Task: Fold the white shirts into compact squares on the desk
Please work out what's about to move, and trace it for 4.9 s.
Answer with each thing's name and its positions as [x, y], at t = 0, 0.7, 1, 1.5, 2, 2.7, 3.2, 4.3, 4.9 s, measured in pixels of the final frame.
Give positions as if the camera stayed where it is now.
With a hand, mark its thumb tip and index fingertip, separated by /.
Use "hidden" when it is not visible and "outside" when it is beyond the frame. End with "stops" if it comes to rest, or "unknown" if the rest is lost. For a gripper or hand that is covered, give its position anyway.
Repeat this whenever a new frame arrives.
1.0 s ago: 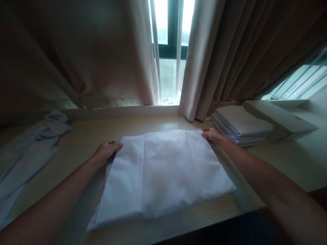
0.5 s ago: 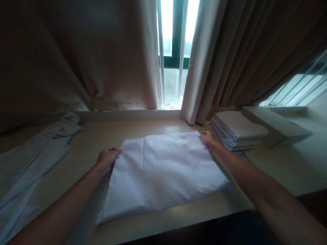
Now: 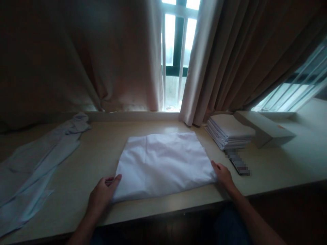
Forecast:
white collared shirt: [163, 163] [163, 166] [163, 164] [163, 165] [169, 164] [166, 165] [163, 164] [166, 169] [165, 171]
left hand: [120, 175]/[113, 179] [116, 185]/[110, 187] [115, 184]/[109, 184] [116, 182]/[112, 182] [116, 186]/[112, 182] [118, 184]/[112, 181] [157, 204]/[160, 188] [156, 213]/[159, 196] [119, 179]/[116, 182]
right hand: [213, 162]/[214, 170] [216, 169]/[214, 171] [214, 169]/[214, 168] [214, 171]/[215, 164] [215, 169]/[216, 162] [214, 169]/[217, 166] [168, 202]/[166, 187] [213, 179]/[217, 177] [207, 160]/[209, 160]

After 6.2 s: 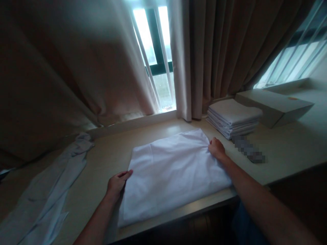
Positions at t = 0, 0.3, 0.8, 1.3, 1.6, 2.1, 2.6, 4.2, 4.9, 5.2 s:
left hand: [134, 171]/[131, 173] [134, 171]/[132, 173] [127, 196]/[122, 195] [128, 209]/[122, 210] [167, 197]/[166, 182] [172, 197]/[163, 181] [172, 198]/[163, 182] unknown
right hand: [212, 145]/[211, 142] [213, 143]/[212, 140] [175, 182]/[173, 169] [176, 181]/[174, 168] [170, 192]/[168, 175] [190, 183]/[189, 166] [210, 172]/[211, 157] stops

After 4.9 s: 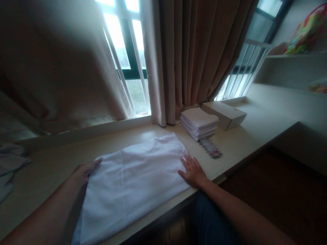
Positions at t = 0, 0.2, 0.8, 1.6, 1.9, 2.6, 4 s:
white collared shirt: [139, 180] [142, 179] [141, 180] [137, 179] [140, 181] [143, 179] [147, 176]
left hand: [100, 154]/[98, 163] [120, 148]/[118, 153] [165, 193]/[172, 183] unknown

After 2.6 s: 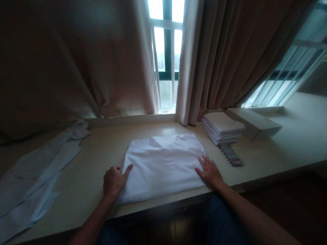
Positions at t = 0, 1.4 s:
left hand: [131, 166]/[120, 168] [113, 199]/[117, 189]
right hand: [196, 169]/[199, 159] [119, 161]/[123, 152]

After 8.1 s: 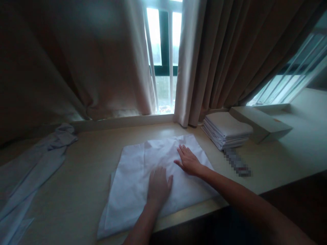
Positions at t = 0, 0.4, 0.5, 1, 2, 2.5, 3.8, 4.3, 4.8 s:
left hand: [170, 176]/[168, 170] [172, 176]/[169, 171] [172, 176]/[169, 171] [170, 176]/[170, 171] [187, 204]/[180, 184] [127, 200]/[116, 190] [112, 169]/[108, 167] [134, 179]/[128, 168] [124, 175]/[116, 171]
right hand: [176, 162]/[179, 149] [199, 166]/[202, 156] [200, 166]/[202, 156] [174, 194]/[179, 175] [201, 188]/[208, 174] [200, 188]/[207, 174] [200, 186]/[207, 173] [189, 164]/[194, 154] [200, 158]/[204, 154]

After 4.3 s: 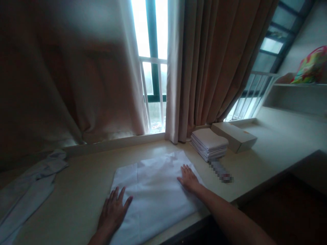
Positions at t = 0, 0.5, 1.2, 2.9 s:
left hand: [130, 199]/[124, 188] [121, 195]/[111, 193] [120, 195]/[111, 196] [121, 196]/[112, 197]
right hand: [180, 176]/[185, 167] [190, 170]/[194, 166] [191, 171]/[194, 169] unknown

